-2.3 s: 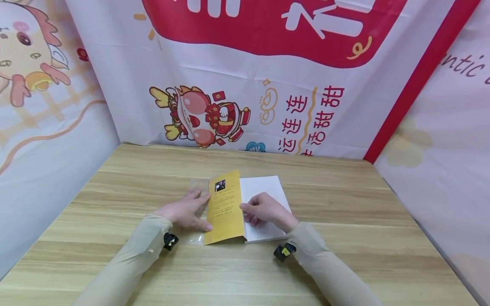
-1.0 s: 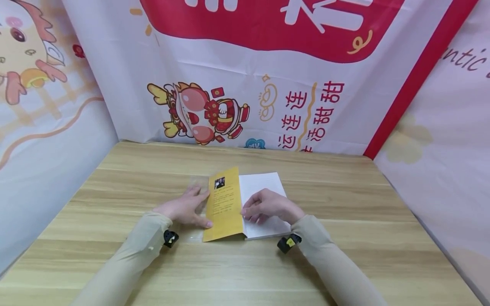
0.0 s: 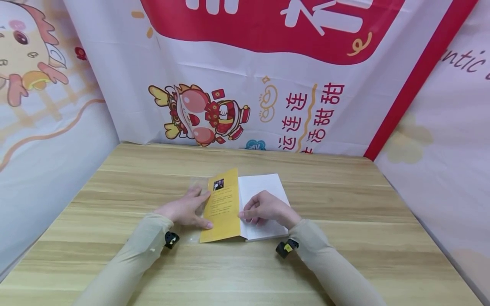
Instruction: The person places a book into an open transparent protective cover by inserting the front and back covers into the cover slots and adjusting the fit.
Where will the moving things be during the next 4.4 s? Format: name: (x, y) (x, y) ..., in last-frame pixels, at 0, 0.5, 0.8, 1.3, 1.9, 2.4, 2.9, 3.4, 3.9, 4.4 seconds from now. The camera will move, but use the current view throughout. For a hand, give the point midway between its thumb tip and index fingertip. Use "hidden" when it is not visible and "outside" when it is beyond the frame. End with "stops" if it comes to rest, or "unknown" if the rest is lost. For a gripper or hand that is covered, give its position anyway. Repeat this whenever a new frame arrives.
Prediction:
right hand: (239, 215) (238, 216) (238, 216) (237, 216) (235, 216) (236, 215) (236, 214) (236, 213) (237, 205) (236, 203)

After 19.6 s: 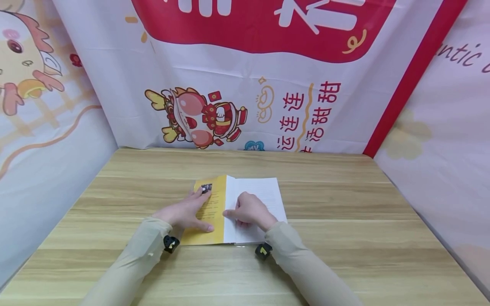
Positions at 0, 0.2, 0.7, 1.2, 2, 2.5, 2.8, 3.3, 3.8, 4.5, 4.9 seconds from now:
right hand: (227, 215) (226, 216) (226, 217) (228, 212) (228, 214) (225, 213) (224, 211) (223, 210) (225, 205) stops

